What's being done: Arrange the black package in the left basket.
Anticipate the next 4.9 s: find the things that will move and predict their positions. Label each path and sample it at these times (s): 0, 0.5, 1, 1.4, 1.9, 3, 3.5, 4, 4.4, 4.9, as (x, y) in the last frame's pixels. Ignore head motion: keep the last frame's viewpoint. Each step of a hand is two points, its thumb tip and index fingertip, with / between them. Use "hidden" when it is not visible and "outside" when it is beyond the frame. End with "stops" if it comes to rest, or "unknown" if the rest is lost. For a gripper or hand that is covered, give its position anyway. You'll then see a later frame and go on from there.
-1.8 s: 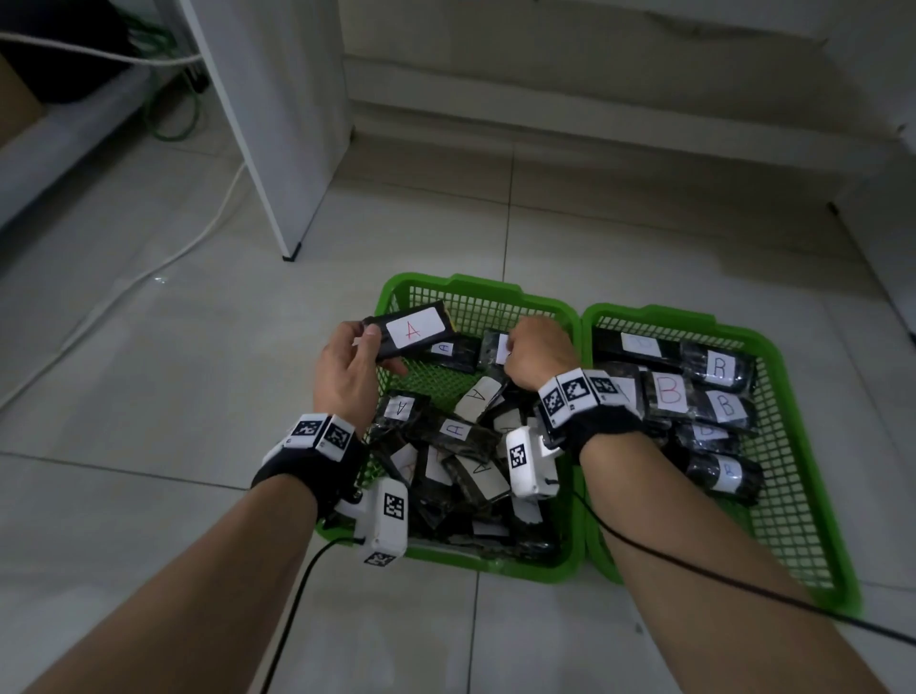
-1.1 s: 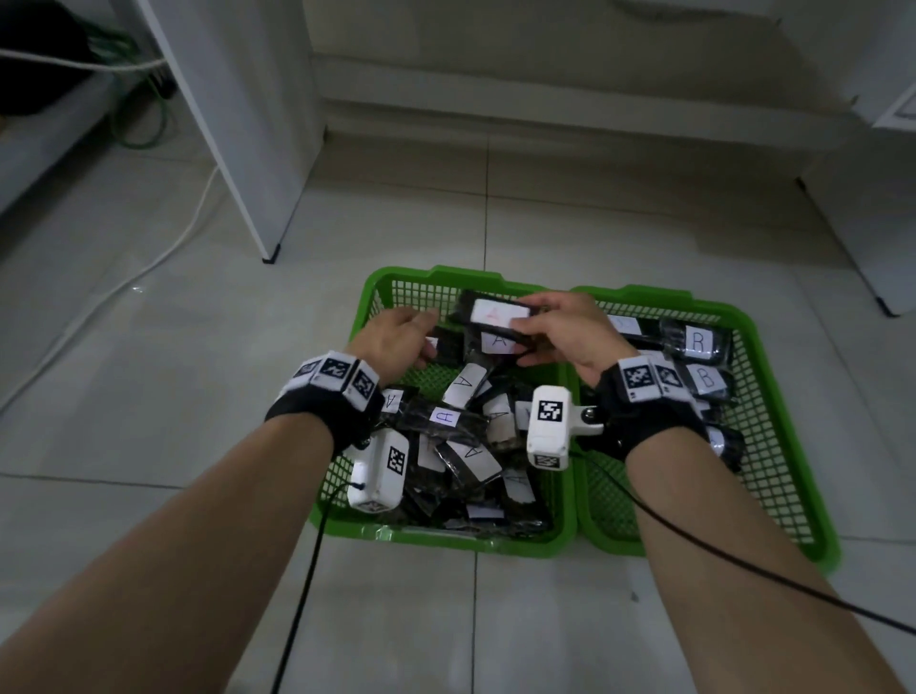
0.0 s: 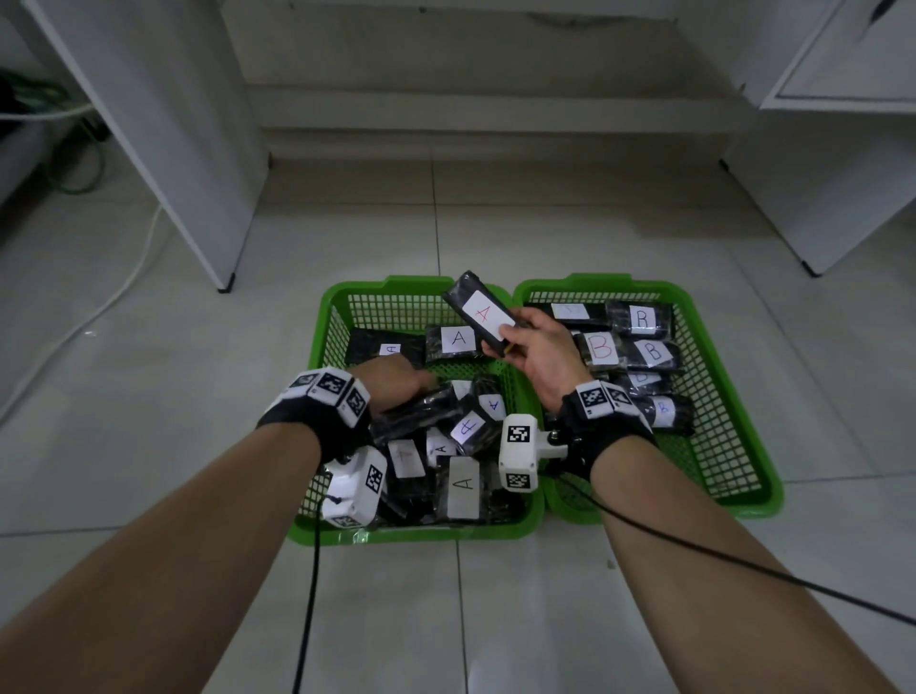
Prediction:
flat black package with red A label: (482, 310) (484, 312) (487, 311) (448, 331) (451, 341) (464, 315) (398, 331) (399, 337) (387, 341) (387, 341)
left hand: (445, 383)/(421, 409) (449, 396)/(447, 379) (400, 383)/(406, 376) (401, 383)/(375, 337) (428, 400)/(417, 378) (401, 371)/(416, 368) (361, 342)/(392, 337) (371, 357)/(390, 352) (395, 430)/(405, 405) (353, 477)/(382, 431)
right hand: (501, 336)/(500, 321) (500, 338)/(501, 323) (502, 339)/(502, 328) (464, 345)/(465, 341) (469, 346)/(465, 349) (486, 331)/(484, 315) (423, 332)/(422, 320) (414, 387)/(416, 373) (418, 435)/(424, 398) (418, 457)/(409, 394)

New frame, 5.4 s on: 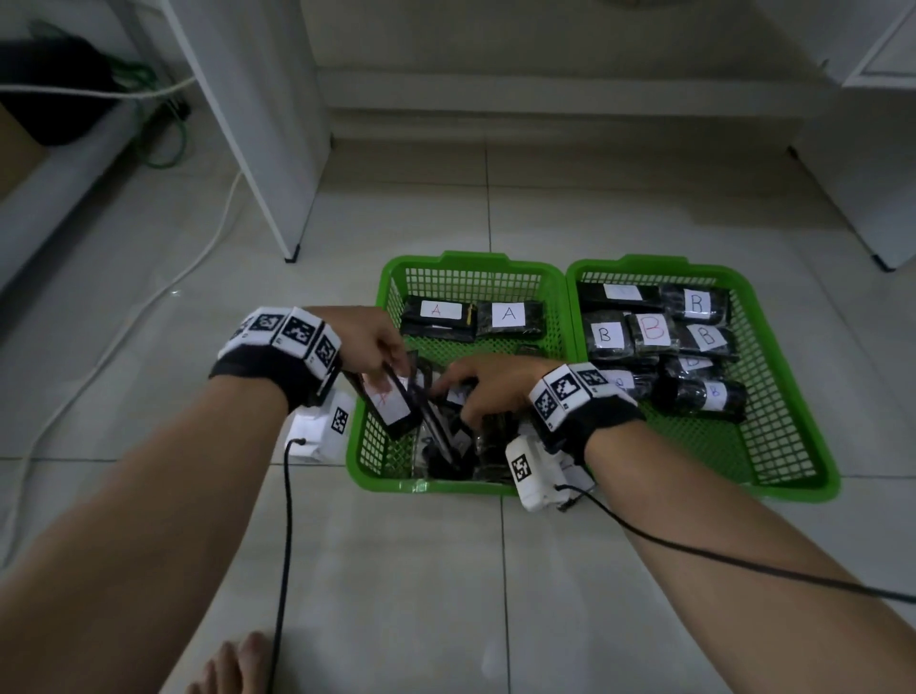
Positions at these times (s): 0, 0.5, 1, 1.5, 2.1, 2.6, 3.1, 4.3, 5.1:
flat black package with red A label: (386, 398) (395, 299) (446, 338) (458, 344) (451, 342) (444, 340) stops
flat black package with red A label: hidden (437, 374) (547, 304) (547, 291) (562, 286) (506, 301) (502, 351) (504, 338) (512, 338)
left hand: (388, 390)/(407, 375) (378, 298)/(381, 292) (424, 326)/(437, 320) (435, 335)/(437, 337) (538, 371)/(541, 351) (539, 411)/(546, 398) (499, 367)/(504, 367) (402, 310)/(413, 289) (489, 424)/(462, 384)
right hand: (459, 424)/(432, 400) (438, 405)/(457, 399) (544, 294)/(537, 316) (546, 295)/(537, 301) (572, 280)/(551, 303) (505, 329)/(514, 313) (523, 354)/(517, 344) (526, 356)/(518, 351) (525, 409)/(519, 380)

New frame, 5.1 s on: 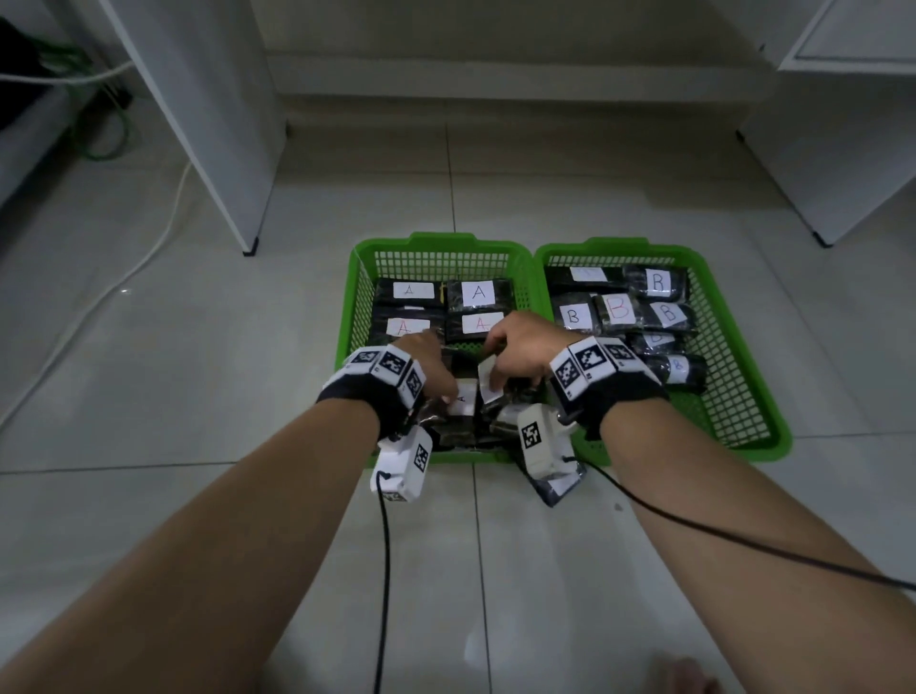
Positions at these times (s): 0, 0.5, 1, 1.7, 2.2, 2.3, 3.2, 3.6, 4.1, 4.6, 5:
wide black package with A label: (558, 482) (558, 482) (558, 482) (558, 482) (558, 482) (558, 482) (558, 482) (558, 482) (499, 587) (557, 374) (515, 302)
long black package with small A label: hidden hidden hidden (467, 339) (448, 288) (439, 295) (429, 317) (411, 317) stops
left hand: (458, 407)/(430, 370) (387, 381)/(407, 367) (410, 378)/(419, 358) (456, 340)/(457, 336) (426, 291)/(441, 269) (415, 289)/(431, 271) (412, 319)/(417, 312) (490, 413)/(501, 372) (517, 422)/(534, 406) (512, 419)/(533, 409) (471, 337)/(453, 339)
right hand: (493, 391)/(487, 364) (456, 403)/(476, 354) (440, 405)/(467, 361) (465, 320)/(481, 329) (485, 338)/(483, 307) (477, 326)/(482, 272) (446, 331)/(446, 305) (531, 372)/(525, 374) (470, 578)/(518, 557) (554, 379)/(552, 383) (504, 301)/(507, 300)

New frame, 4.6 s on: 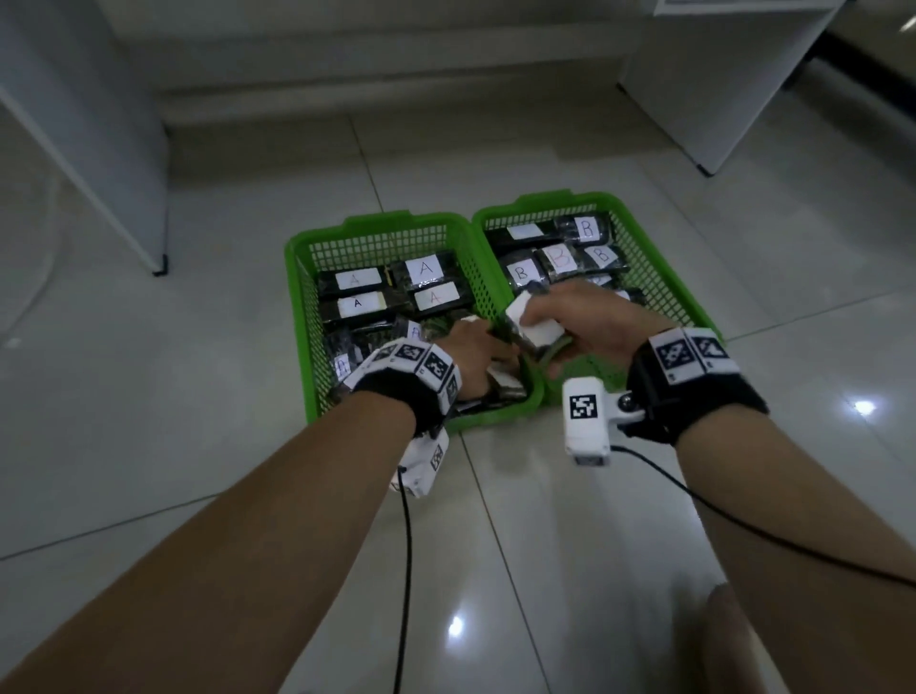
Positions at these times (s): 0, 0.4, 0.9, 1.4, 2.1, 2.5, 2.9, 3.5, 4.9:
wide black package with A label: (534, 321) (469, 256) (431, 283) (446, 276) (429, 262) (430, 244) (434, 263) (447, 299) (442, 349)
small package with white A label: hidden hidden (376, 301) (391, 283) (342, 259) (345, 272) (365, 275) (352, 275) (356, 277)
slim dark package with A label: hidden hidden (376, 371) (376, 371) (376, 371) (376, 371) (376, 371) (386, 360) (405, 245)
left hand: (489, 380)/(506, 367) (434, 309)/(416, 315) (375, 316)/(383, 313) (396, 314)/(378, 275) (330, 268)/(332, 241) (327, 279)/(338, 266) (336, 293)/(353, 279) (382, 397)/(378, 352) (330, 268)/(340, 263)
right hand: (525, 330)/(522, 335) (460, 267)/(461, 266) (433, 303)/(436, 289) (458, 276)/(447, 277) (452, 259)/(450, 230) (454, 247)/(449, 217) (456, 265)/(452, 238) (470, 287)/(461, 282) (429, 255)/(429, 232)

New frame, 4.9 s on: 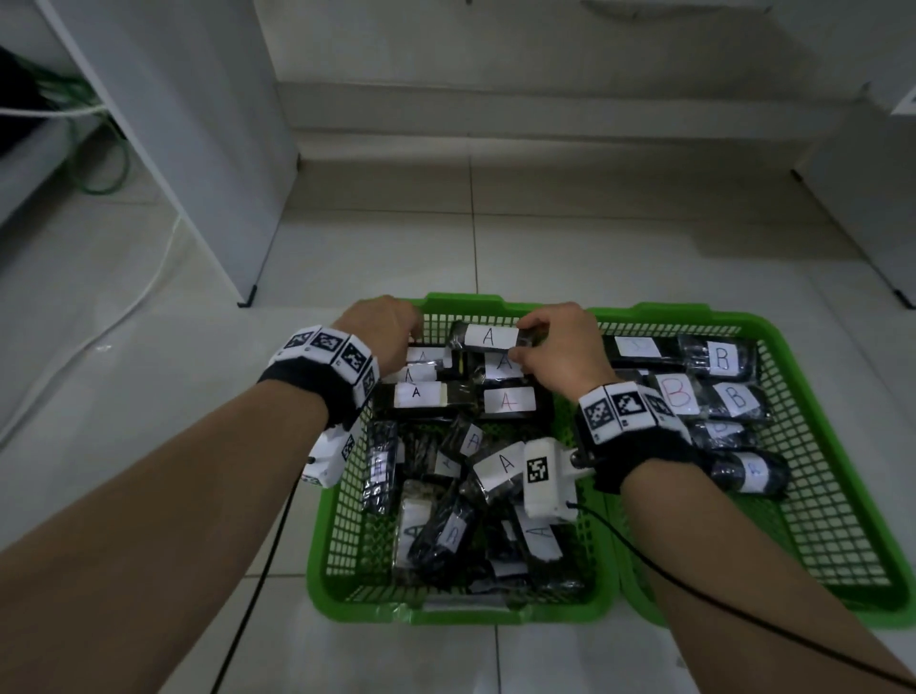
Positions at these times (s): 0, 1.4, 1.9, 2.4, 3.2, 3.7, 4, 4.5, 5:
long black package with small A label: (422, 395) (414, 398) (412, 374) (414, 373) (420, 379) stops
small package with white A label: (425, 358) (359, 320) (375, 315) (392, 323) (376, 395) (377, 399) (409, 488) stops
slim dark package with A label: (487, 338) (423, 346) stops
olive-black package with A label: (415, 527) (415, 527) (415, 527) (415, 527) (415, 527) (428, 537) (493, 411) (514, 360) (504, 341)
left hand: (399, 344)/(412, 338) (324, 309)/(338, 308) (342, 307)/(354, 305) (376, 309)/(379, 305) (339, 382)/(351, 387) (342, 380)/(353, 387) (393, 428)/(412, 433) (473, 364)/(469, 368) (446, 395)/(445, 347)
right hand: (512, 355)/(518, 326) (434, 433)/(425, 390) (424, 404)/(431, 368) (439, 387)/(445, 327) (425, 531)/(404, 478) (434, 521)/(424, 478) (524, 402)/(511, 390) (546, 359)/(538, 340) (519, 380)/(525, 343)

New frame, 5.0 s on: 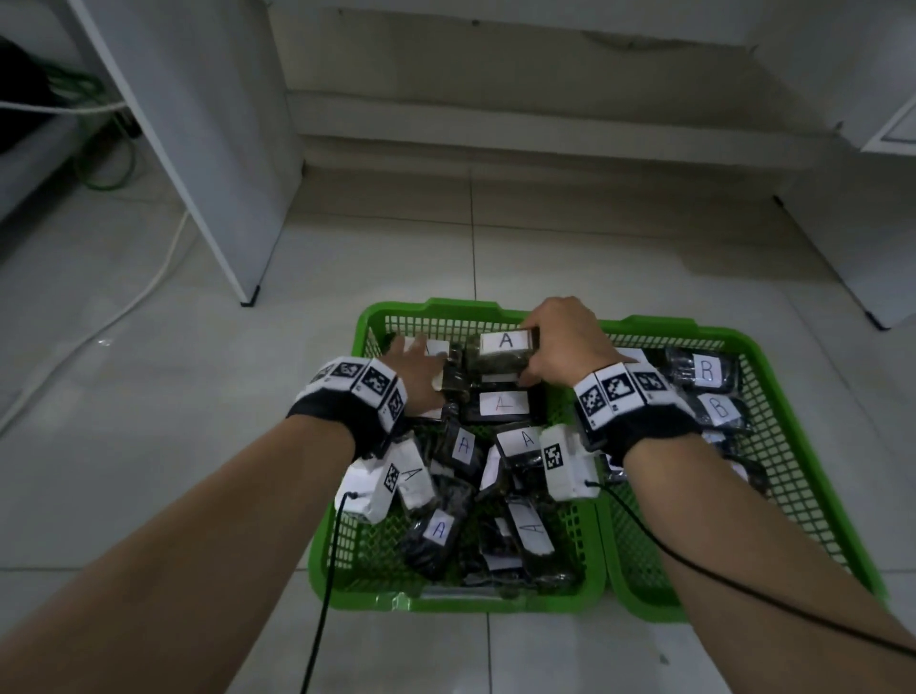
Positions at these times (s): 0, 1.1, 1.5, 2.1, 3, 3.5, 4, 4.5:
wide black package with A label: (521, 444) (521, 444) (523, 436) (503, 487) (476, 523) (476, 523) (476, 523) hidden
rounded black package with blue A label: (437, 529) (437, 529) (437, 529) (433, 512) (429, 484) (512, 416) (548, 389) (503, 427)
left hand: (445, 398)/(445, 352) (420, 391)/(426, 355) (449, 420)/(452, 400) (435, 447)/(440, 433) (443, 466)/(425, 465) (486, 413)/(485, 405) (520, 487)/(517, 423) (502, 524)/(518, 484)
right hand: (515, 385)/(522, 350) (542, 409)/(516, 376) (540, 468)/(512, 425) (503, 521)/(494, 464) (508, 460)/(494, 435) (528, 404)/(523, 367) (571, 394)/(580, 379) (532, 416)/(538, 400)

